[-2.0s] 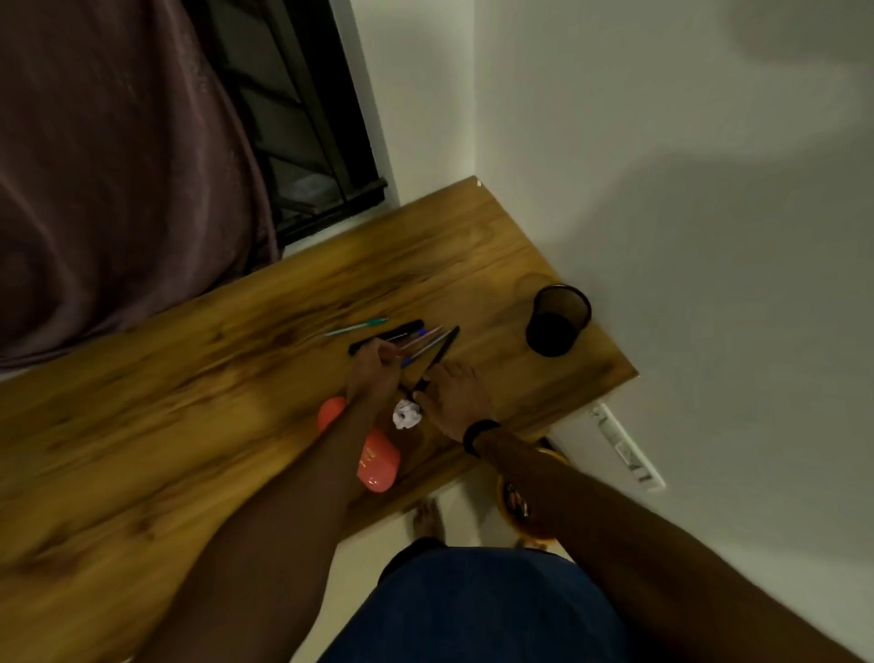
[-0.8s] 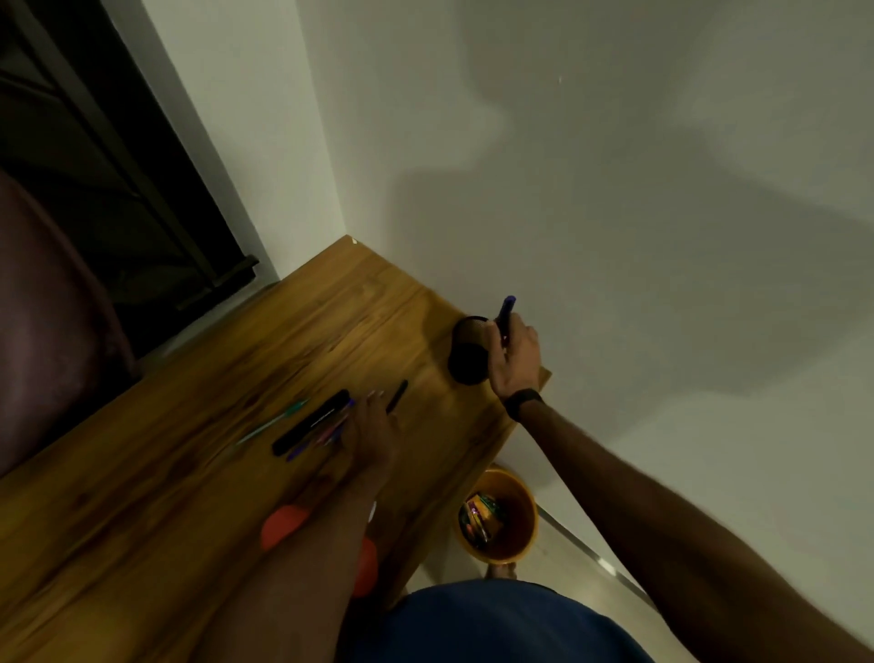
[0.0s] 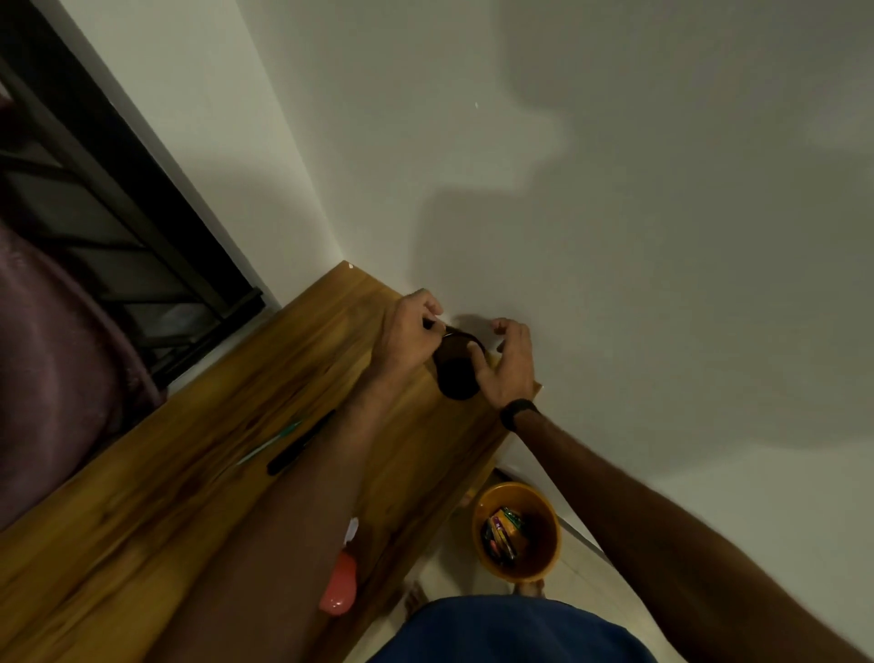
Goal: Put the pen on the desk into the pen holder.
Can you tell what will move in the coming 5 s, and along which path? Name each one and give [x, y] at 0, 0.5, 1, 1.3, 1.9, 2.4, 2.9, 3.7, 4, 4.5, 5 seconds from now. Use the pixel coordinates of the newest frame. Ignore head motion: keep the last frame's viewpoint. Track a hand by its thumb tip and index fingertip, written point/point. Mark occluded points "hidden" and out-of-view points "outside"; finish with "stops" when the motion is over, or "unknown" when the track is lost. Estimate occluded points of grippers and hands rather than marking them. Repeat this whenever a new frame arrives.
pen with light blue grip: [333, 446] [333, 446] [333, 446] [333, 446] [338, 459] [375, 385] [435, 318] hidden hidden hidden hidden
pink pen: [327, 442] [327, 442] [327, 442] [327, 442] [328, 443] [357, 425] [358, 361] [421, 336] [440, 318] [472, 336] hidden
clear pen with blue cap: [313, 446] [313, 446] [317, 444] [319, 443] [324, 440] [353, 423] [372, 387] [407, 317] [401, 315] [415, 338] [430, 339]
left hand: [440, 325]/[440, 315] [453, 342]/[456, 348] [307, 446]/[304, 443] [316, 461]/[304, 456] [317, 466]/[313, 445] [337, 448]/[331, 430] [361, 381]/[362, 393] [415, 335]/[403, 354] [393, 326]/[407, 341] [415, 338]/[411, 337] [437, 348]/[437, 345]
right hand: [474, 345]/[493, 330] [486, 340]/[486, 336] [344, 429]/[345, 423] [331, 453]/[330, 434] [353, 453]/[342, 436] [375, 387]/[373, 385] [435, 321]/[442, 315] [434, 345]/[432, 332] [461, 327]/[459, 325] [470, 319]/[479, 333] [479, 333]/[482, 322]

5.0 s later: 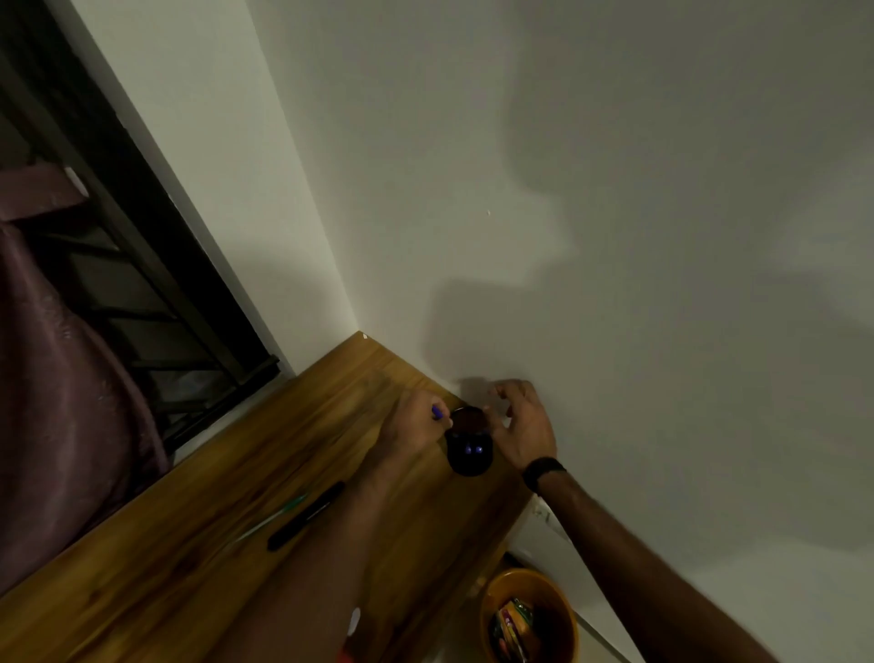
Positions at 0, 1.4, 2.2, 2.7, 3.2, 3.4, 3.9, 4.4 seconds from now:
green pen: [270, 518] [266, 517] [298, 462] [383, 379] [449, 400] [458, 418] [473, 436] [473, 436]
slim black pen: [305, 513] [297, 518] [330, 461] [464, 386] hidden hidden hidden hidden
thick black pen: [307, 519] [286, 526] [298, 565] [298, 565] [298, 565] [298, 565] [298, 565] [293, 557]
left hand: [448, 424]/[448, 420] [246, 543]/[249, 525] [291, 477]/[295, 475] [389, 385]/[383, 379] [456, 411]/[448, 397] [461, 428]/[462, 414] [348, 493]/[347, 480] [282, 557]/[271, 529]
right hand: [490, 410]/[493, 398] [319, 517]/[326, 499] [355, 471]/[361, 472] [484, 375]/[488, 384] [491, 400]/[491, 399] [496, 391]/[493, 393] [384, 471]/[395, 480] [321, 566]/[337, 540]

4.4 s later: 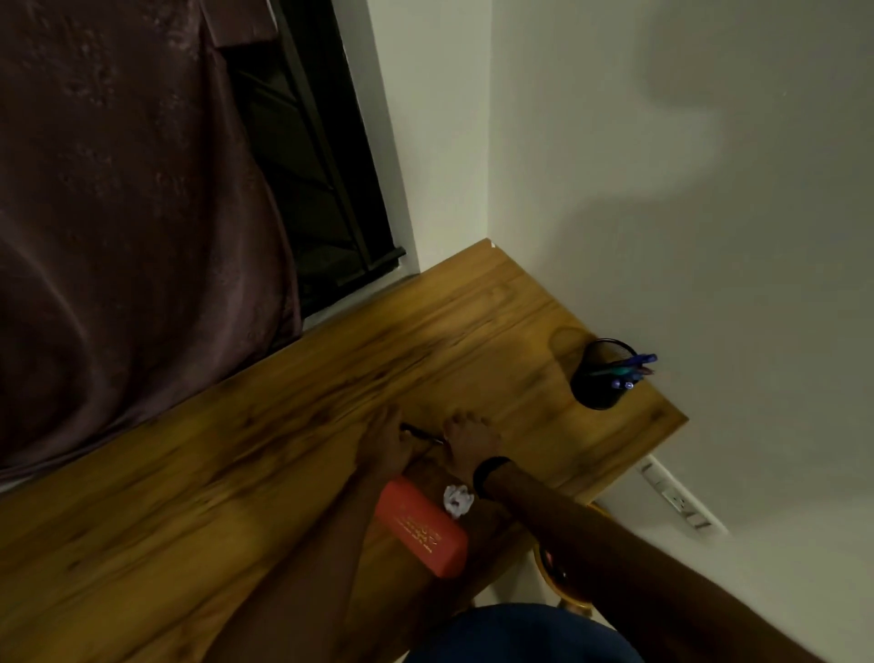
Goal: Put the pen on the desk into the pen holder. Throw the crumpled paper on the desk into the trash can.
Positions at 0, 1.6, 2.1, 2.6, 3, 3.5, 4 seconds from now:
thick black pen: [429, 436] [671, 362] hidden hidden hidden hidden hidden
crumpled paper ball: [457, 500] [457, 500] [457, 500] [457, 500] [448, 499] [282, 556] hidden
right hand: [442, 450]/[454, 431] [641, 358]/[639, 352] [647, 353]/[645, 328] [516, 476]/[506, 463] [456, 520]/[442, 489] [263, 587]/[271, 538] outside/[120, 644]

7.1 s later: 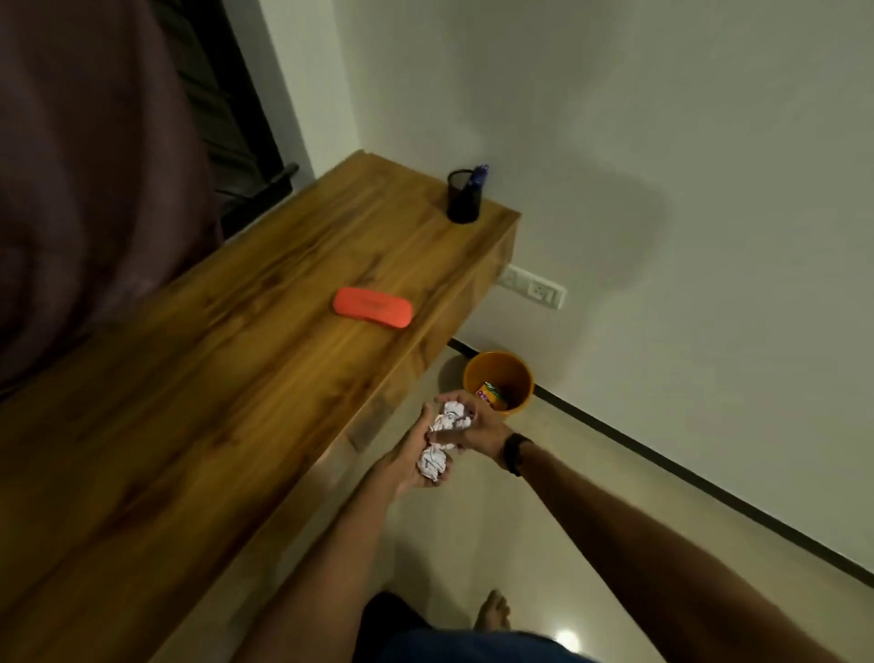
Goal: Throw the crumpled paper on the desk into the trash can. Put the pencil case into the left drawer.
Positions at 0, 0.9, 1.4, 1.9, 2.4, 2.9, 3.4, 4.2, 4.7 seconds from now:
crumpled paper ball: [442, 428] [531, 366] [501, 375] hidden hidden hidden hidden hidden hidden
crumpled paper ball: [456, 413] [538, 354] [510, 369] hidden hidden hidden hidden hidden hidden
crumpled paper ball: [433, 463] [511, 368] [494, 366] hidden hidden hidden hidden hidden hidden
red pencil case: [373, 306] [373, 306] [373, 306] [373, 306] [376, 307] [335, 328] [217, 427] [209, 435] [209, 435]
wooden drawer: [259, 547] [259, 547] [259, 547] [259, 547] [259, 547] [259, 547] [259, 547] [259, 547] [221, 624]
left hand: [441, 407]/[458, 439] [512, 367]/[513, 370] [497, 368]/[492, 378] [519, 332]/[515, 338] [434, 373]/[428, 380] [345, 464]/[339, 475] [289, 531]/[284, 544] outside/[213, 648] outside/[212, 617]
right hand: [435, 443]/[439, 409] [526, 362]/[529, 359] [505, 369]/[511, 371] [507, 326]/[507, 329] [423, 308]/[419, 287] [363, 354]/[340, 330] [284, 445]/[238, 427] [236, 598]/[246, 593] [207, 612]/[219, 607]

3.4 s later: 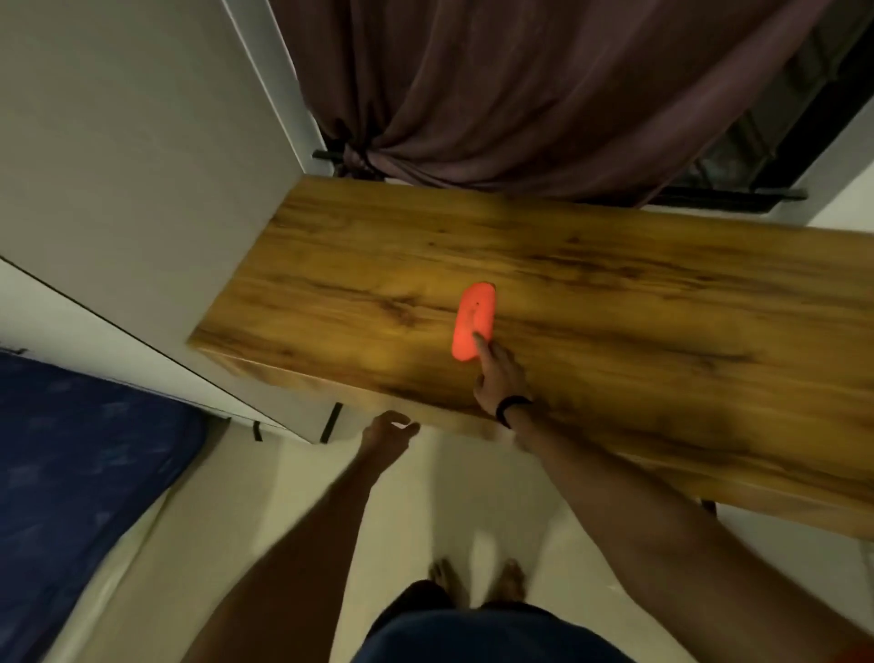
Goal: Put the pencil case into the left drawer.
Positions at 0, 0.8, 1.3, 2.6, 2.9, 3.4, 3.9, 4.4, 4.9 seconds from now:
red pencil case: [474, 321] [464, 321] [464, 321] [464, 321] [460, 320] [474, 324] [449, 335] [405, 484] [392, 524]
wooden drawer: [348, 399] [348, 399] [357, 400] [295, 524] [295, 524] [295, 524] [295, 524] [295, 524] [300, 531]
left hand: [420, 428]/[410, 429] [315, 396]/[345, 410] [320, 391]/[362, 397] [334, 446]/[324, 399] [376, 369]/[371, 332] [371, 385]/[379, 345] [375, 388]/[378, 348] [355, 445]/[346, 401] [323, 531]/[286, 484]
right hand: [481, 384]/[478, 339] [369, 412]/[375, 416] [357, 397]/[364, 402] [346, 462]/[360, 464] [410, 359]/[440, 340] [437, 351]/[474, 336] [419, 363]/[469, 333] [411, 525]/[427, 462] [404, 515]/[418, 507]

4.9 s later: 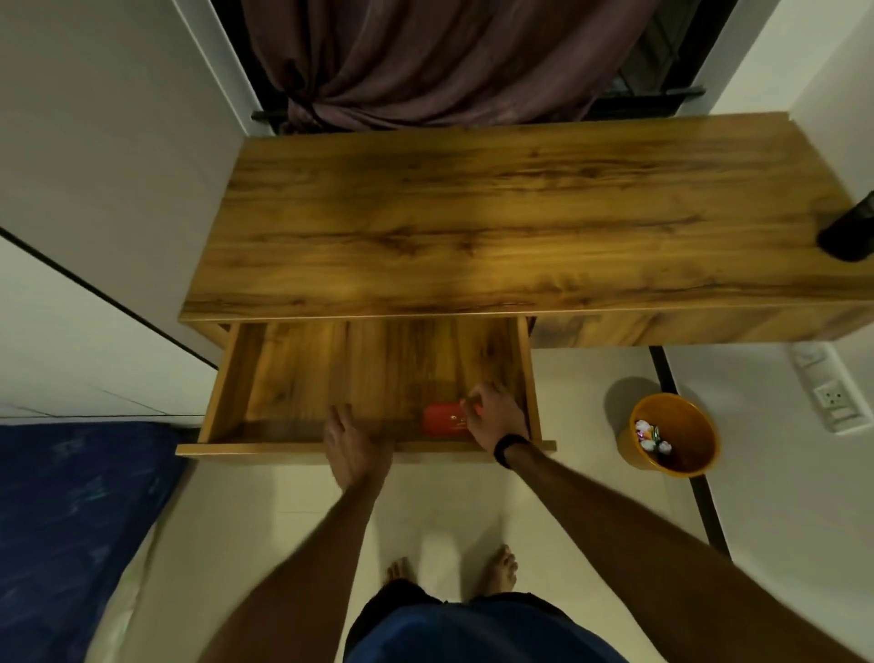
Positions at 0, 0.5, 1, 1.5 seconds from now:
wooden drawer: [366, 451] [356, 457] [360, 397] [353, 324]
left hand: [393, 438]/[343, 409] [320, 418]/[344, 435] [298, 362]/[351, 383] [316, 282]/[366, 309]
right hand: [465, 402]/[472, 396] [440, 425]/[407, 446] [452, 353]/[430, 374] [462, 266]/[433, 284]

